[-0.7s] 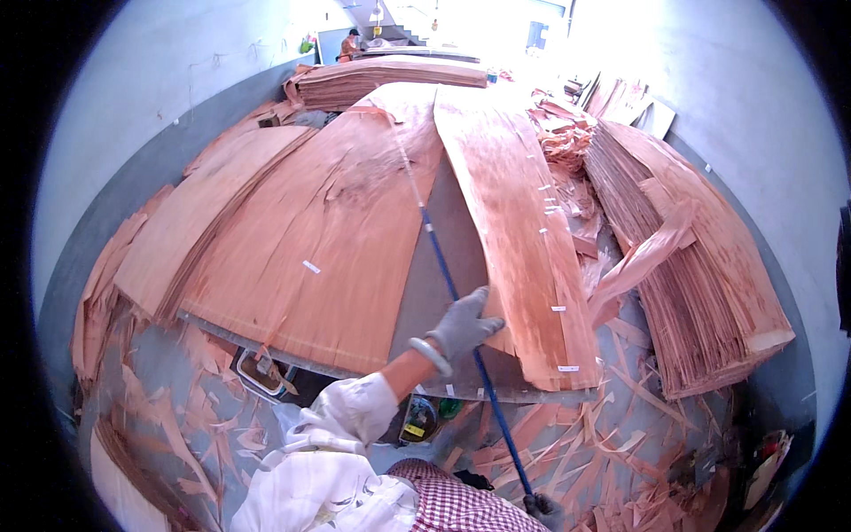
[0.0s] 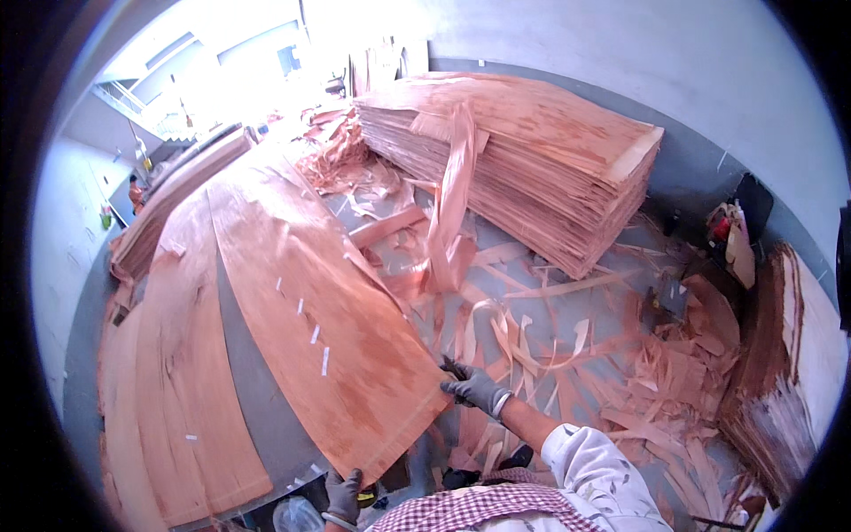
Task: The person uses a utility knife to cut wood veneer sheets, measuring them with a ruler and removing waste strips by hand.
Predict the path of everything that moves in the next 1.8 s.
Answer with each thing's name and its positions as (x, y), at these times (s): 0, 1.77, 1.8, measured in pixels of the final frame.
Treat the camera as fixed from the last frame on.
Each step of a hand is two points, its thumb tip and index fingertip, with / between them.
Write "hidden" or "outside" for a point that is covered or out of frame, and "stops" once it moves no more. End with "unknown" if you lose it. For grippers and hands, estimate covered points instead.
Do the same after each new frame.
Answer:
wood veneer sheet with a row of white tape strips: (316, 319) (576, 100) (576, 99)
small black cutting tool: (453, 367) (654, 110) (653, 108)
left hand: (356, 472)/(343, 457) (594, 167)/(593, 174) (588, 171)/(587, 178)
right hand: (442, 385)/(443, 362) (651, 115)/(648, 113) (650, 113)/(646, 110)

